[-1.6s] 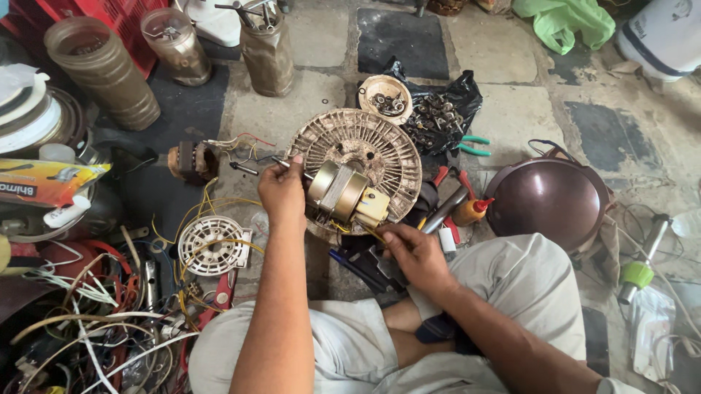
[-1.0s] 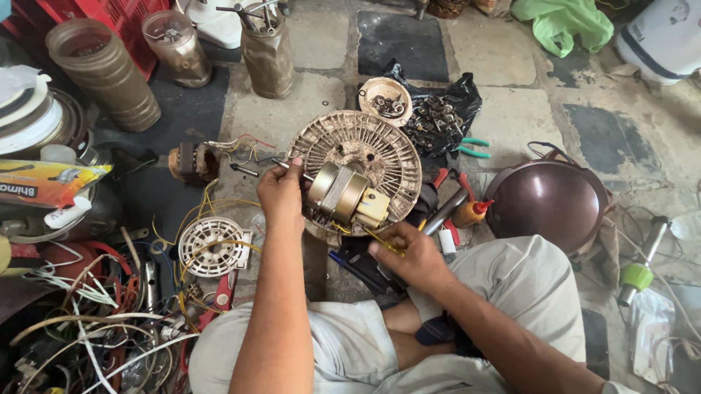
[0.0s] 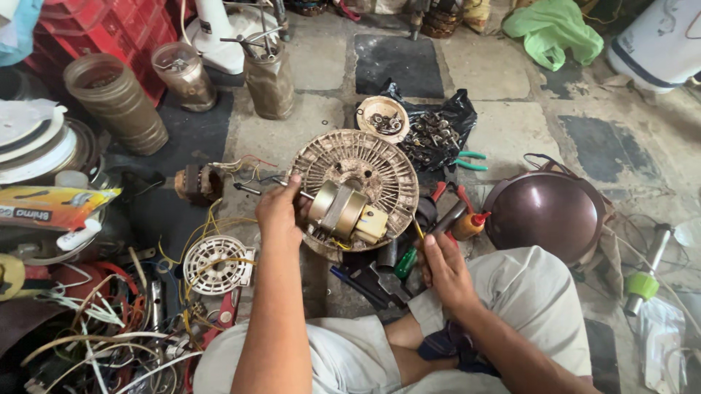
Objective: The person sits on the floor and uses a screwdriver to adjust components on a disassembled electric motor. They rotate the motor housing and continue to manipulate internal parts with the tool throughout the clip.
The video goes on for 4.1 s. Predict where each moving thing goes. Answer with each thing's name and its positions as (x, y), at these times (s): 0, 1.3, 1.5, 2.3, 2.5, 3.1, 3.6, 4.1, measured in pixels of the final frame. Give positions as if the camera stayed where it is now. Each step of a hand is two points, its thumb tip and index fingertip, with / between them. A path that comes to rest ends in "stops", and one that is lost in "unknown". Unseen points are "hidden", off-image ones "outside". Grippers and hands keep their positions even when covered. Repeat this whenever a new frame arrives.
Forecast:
yellow screwdriver: (421, 235) (399, 238) (401, 236) (389, 227) (387, 222) stops
left hand: (293, 178)/(289, 187) (295, 181)/(300, 177) (297, 180)/(299, 181) (300, 179)/(293, 188) (300, 178)/(295, 190) (296, 186)/(300, 182) (296, 175)/(286, 189) (293, 185)/(298, 186)
right hand: (427, 241)/(415, 248) (395, 242)/(391, 224) (393, 240)/(390, 222) (401, 224)/(394, 227) (397, 227)/(388, 221) (395, 233)/(388, 224) stops

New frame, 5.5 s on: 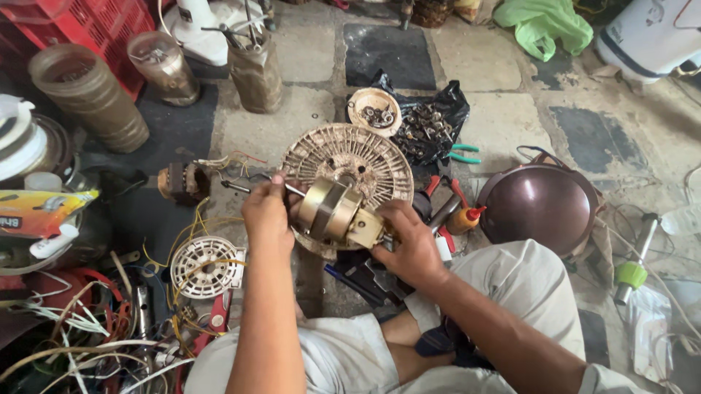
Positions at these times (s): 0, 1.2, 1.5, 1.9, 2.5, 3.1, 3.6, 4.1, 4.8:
metal fan motor with cream gearbox: (331, 210) (335, 209) (335, 209) (335, 208) (322, 203) (316, 208) (317, 209) (318, 207) (328, 204)
yellow screwdriver: (386, 232) (384, 235) (388, 230) (390, 228) (402, 233) (388, 216) (371, 213) (377, 215) (379, 209)
left hand: (278, 179)/(285, 181) (279, 184)/(282, 180) (273, 175)/(270, 187) (283, 182)/(289, 179) (273, 179)/(277, 190) (267, 189)/(275, 183) (266, 189)/(274, 183) (268, 186)/(277, 181) (271, 178)/(275, 187)
right hand: (372, 246)/(378, 215) (382, 240)/(378, 201) (387, 239)/(378, 203) (385, 239)/(378, 202) (394, 235)/(390, 204) (386, 223)/(377, 203) (381, 226)/(369, 207) (375, 221)/(381, 205) (380, 215)/(383, 206)

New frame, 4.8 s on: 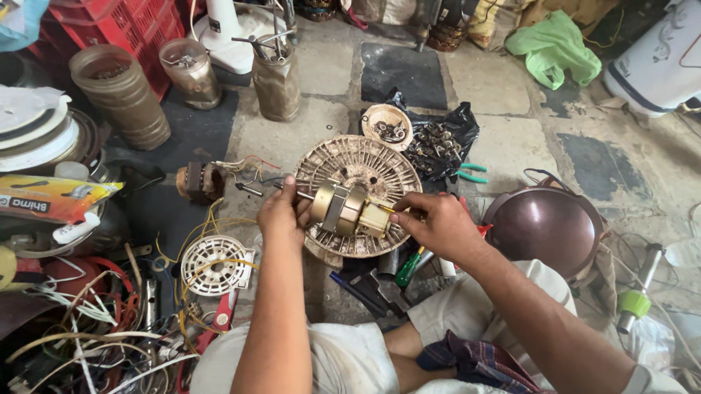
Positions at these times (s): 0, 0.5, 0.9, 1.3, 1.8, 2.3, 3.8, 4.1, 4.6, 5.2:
metal fan motor with cream gearbox: (341, 208) (338, 211) (342, 211) (342, 211) (342, 208) (343, 209) (347, 204) (344, 203) (360, 191) (337, 215)
yellow screwdriver: (394, 212) (391, 216) (404, 219) (391, 214) (393, 213) (391, 211) (393, 326) stops
left hand: (288, 179)/(291, 188) (286, 183)/(292, 182) (281, 179)/(290, 181) (295, 183)/(301, 183) (297, 181)/(302, 182) (294, 175)/(295, 193) (295, 175)/(294, 187) (297, 182)/(301, 174) (285, 185)/(315, 203) (305, 204)/(321, 187)
right hand: (393, 218)/(397, 211) (393, 227)/(395, 216) (394, 229)/(397, 216) (400, 223)/(399, 215) (398, 223)/(400, 211) (397, 219)/(398, 211) (390, 283)/(397, 246) (342, 246)/(363, 176) (351, 227)/(378, 161) (408, 265)/(403, 249)

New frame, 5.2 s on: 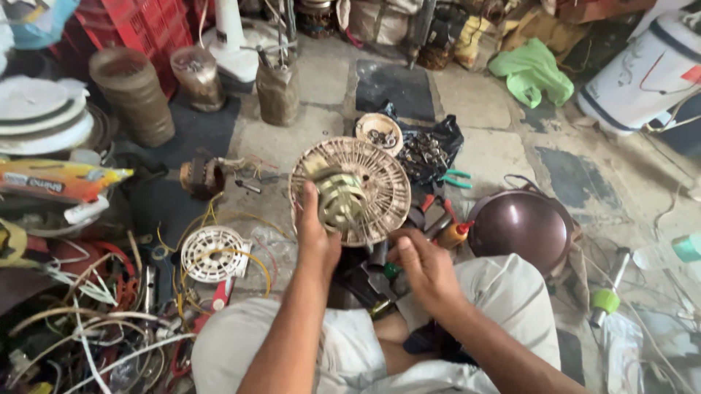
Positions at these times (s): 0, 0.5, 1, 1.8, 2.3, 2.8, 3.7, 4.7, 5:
metal fan motor with cream gearbox: (337, 198) (322, 187) (317, 187) (319, 184) (316, 184) (313, 179) (310, 182) (313, 178) (313, 176)
left hand: (311, 186)/(324, 174) (316, 182)/(286, 178) (315, 180)/(281, 173) (319, 178)/(277, 173) (319, 177)/(272, 172) (320, 177)/(268, 170) (312, 176)/(266, 173) (321, 177)/(266, 169) (322, 177)/(264, 168)
right hand: (400, 243)/(396, 230) (367, 227)/(381, 225) (379, 217)/(386, 231) (379, 215)/(381, 225) (378, 221)/(381, 219) (378, 221)/(385, 218) (373, 217)/(374, 211) (382, 207)/(379, 229) (379, 219)/(382, 219)

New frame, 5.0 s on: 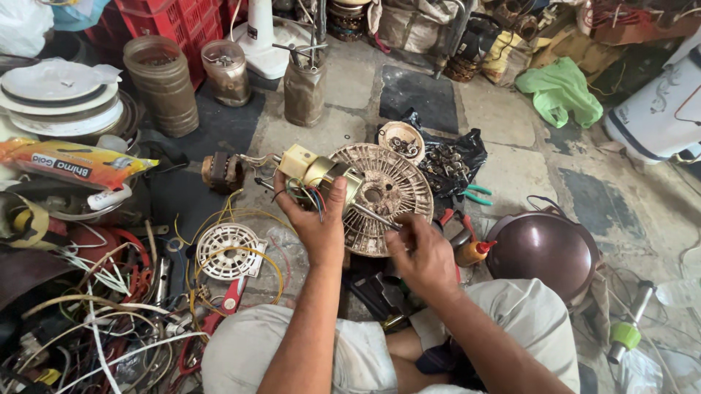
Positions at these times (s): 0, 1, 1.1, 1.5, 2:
metal fan motor with cream gearbox: (331, 181) (333, 190) (339, 192) (345, 190) (359, 193)
left hand: (341, 183)/(281, 169) (339, 183)/(287, 177) (348, 186)/(289, 180) (368, 194)/(297, 174) (378, 188)/(316, 168)
right hand: (395, 230)/(397, 229) (393, 228)/(394, 221) (399, 226)/(401, 223) (413, 216)/(399, 244) (418, 216)/(412, 233)

